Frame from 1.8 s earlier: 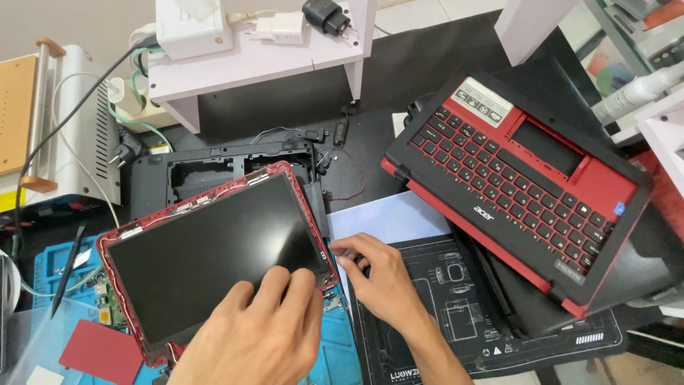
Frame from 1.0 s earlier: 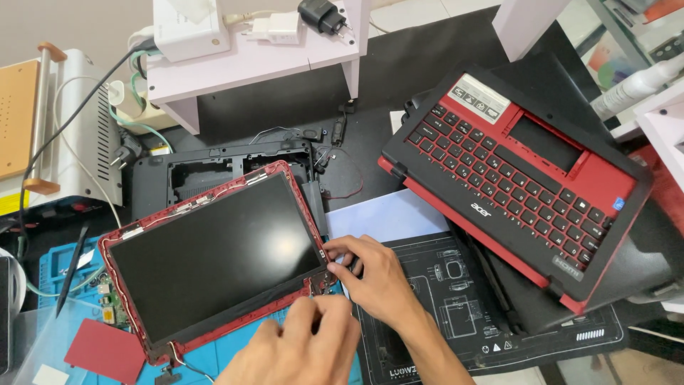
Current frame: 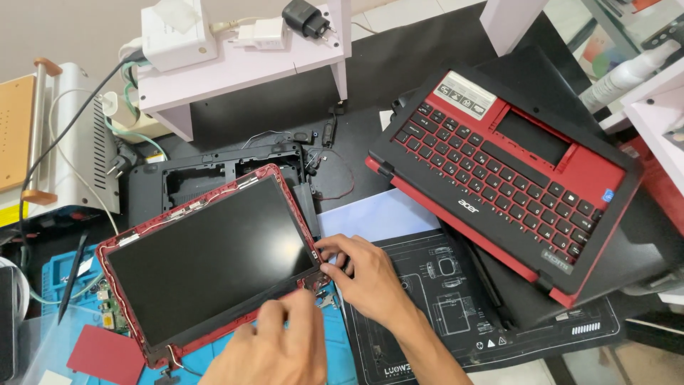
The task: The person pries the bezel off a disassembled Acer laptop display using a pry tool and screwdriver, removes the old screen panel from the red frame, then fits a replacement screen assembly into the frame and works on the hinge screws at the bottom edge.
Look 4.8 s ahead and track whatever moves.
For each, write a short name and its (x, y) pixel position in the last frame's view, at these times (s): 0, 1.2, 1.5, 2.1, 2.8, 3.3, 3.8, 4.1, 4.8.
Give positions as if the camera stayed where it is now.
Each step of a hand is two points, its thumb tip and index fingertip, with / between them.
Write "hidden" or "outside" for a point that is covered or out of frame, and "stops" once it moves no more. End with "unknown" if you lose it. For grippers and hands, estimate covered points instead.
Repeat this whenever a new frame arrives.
black-handled precision screwdriver: (317, 292) (294, 296) (288, 297) (263, 297) stops
left hand: (290, 325)/(282, 304) (297, 318)/(295, 301) (256, 320)/(247, 299) (219, 313)/(208, 313) (232, 310)/(218, 313) stops
right hand: (325, 268)/(318, 245) (333, 277)/(317, 248) (328, 281)/(320, 265) (325, 271)/(318, 266) (320, 279)/(303, 269) (312, 288)/(309, 274) stops

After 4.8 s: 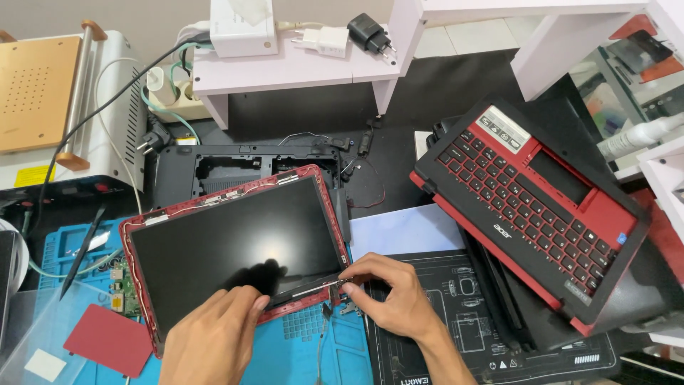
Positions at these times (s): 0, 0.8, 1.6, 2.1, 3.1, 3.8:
right hand: (348, 288)/(344, 278) (347, 290)/(344, 280) (348, 287)/(346, 275) (344, 293)/(344, 276) (346, 291)/(345, 283) (371, 260)/(368, 257)

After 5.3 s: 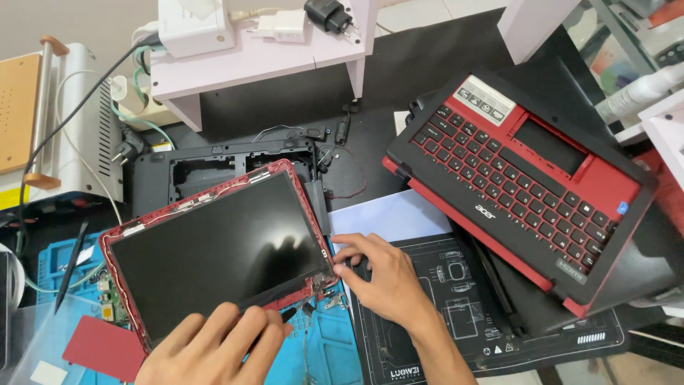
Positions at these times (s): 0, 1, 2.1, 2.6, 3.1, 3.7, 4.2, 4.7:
black-handled precision screwdriver: (291, 312) (331, 295) hidden hidden (252, 300) (126, 274) (200, 288) (214, 291)
left hand: (271, 329)/(264, 319) (324, 321)/(307, 328) (338, 333)/(338, 321) (355, 347)/(338, 334) (242, 305)/(224, 297) (116, 304)/(123, 280) (165, 308)/(163, 302) (181, 302)/(175, 293)
right hand: (339, 270)/(335, 240) (341, 265)/(342, 239) (340, 264)/(340, 255) (340, 264)/(340, 255) (332, 273)/(335, 264) (341, 266)/(347, 252) (287, 265)/(283, 221) (273, 283)/(266, 268)

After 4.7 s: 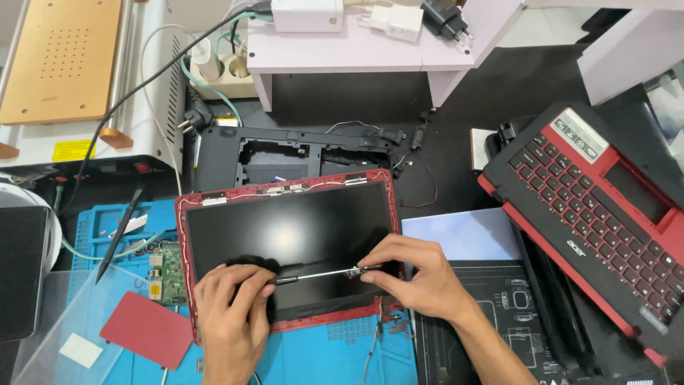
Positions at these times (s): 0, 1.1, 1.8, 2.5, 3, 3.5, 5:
black-handled precision screwdriver: (306, 277) (306, 274) (307, 273) (311, 267) (315, 269) (318, 276) (408, 305)
left hand: (269, 283)/(268, 273) (270, 283)/(270, 272) (269, 284)/(270, 276) (274, 279)/(276, 270) (279, 279)/(282, 272) (285, 291)/(284, 280) (420, 341)/(406, 328)
right hand: (368, 279)/(364, 263) (384, 256)/(382, 252) (388, 252)/(384, 247) (397, 249)/(391, 245) (400, 248)/(393, 243) (404, 250)/(400, 242) (397, 239)/(402, 213)

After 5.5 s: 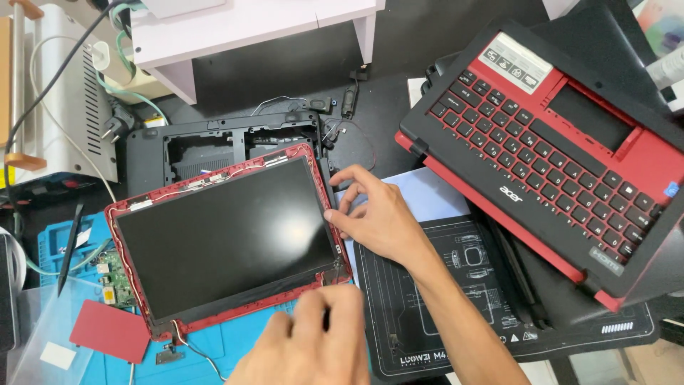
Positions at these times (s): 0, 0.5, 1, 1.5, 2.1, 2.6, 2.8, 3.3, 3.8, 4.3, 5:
black-handled precision screwdriver: hidden hidden hidden (246, 278) (229, 289) (240, 290) (241, 290) (245, 291) (244, 303) (208, 337) (197, 354)
left hand: (340, 322)/(327, 306) (359, 330)/(336, 313) (318, 312)/(292, 313) (207, 291)/(197, 286) (187, 301)/(183, 303) (198, 299)/(194, 306) (200, 298)/(198, 309) (208, 298)/(208, 318) (217, 321)/(215, 327) (182, 362)/(172, 361) (170, 379)/outside
right hand: (329, 215)/(334, 186) (327, 214)/(340, 207) (328, 215)/(340, 206) (324, 210)/(322, 204) (303, 255)/(301, 247) (297, 269)/(293, 252) (295, 269)/(289, 252) (297, 269)/(284, 261) (296, 266)/(292, 258) (321, 217)/(325, 221) (336, 184)/(338, 186)

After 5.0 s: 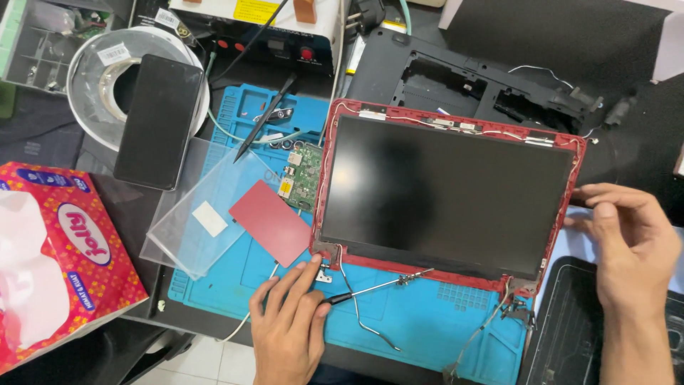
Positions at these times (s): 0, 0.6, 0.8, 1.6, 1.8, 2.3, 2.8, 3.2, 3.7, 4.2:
black-handled precision screwdriver: (361, 292) (369, 285) (372, 284) (402, 269) (451, 267) (456, 263) (469, 263) (499, 268) (565, 325) (600, 328)
left hand: (328, 301)/(319, 303) (337, 290)/(334, 292) (341, 288)/(338, 291) (367, 275)/(362, 270) (410, 270)/(409, 262) (411, 269)/(416, 260) (426, 266)/(427, 258) (457, 277)/(462, 260) (535, 339)/(524, 338) (567, 357)/(573, 339)
right hand: (601, 203)/(596, 205) (594, 211)/(588, 206) (597, 213)/(592, 207) (596, 249)/(594, 242) (586, 265)/(588, 257) (600, 262)/(596, 253) (595, 263)/(591, 255) (585, 259)/(583, 251) (586, 242)/(599, 206) (580, 251)/(600, 206)

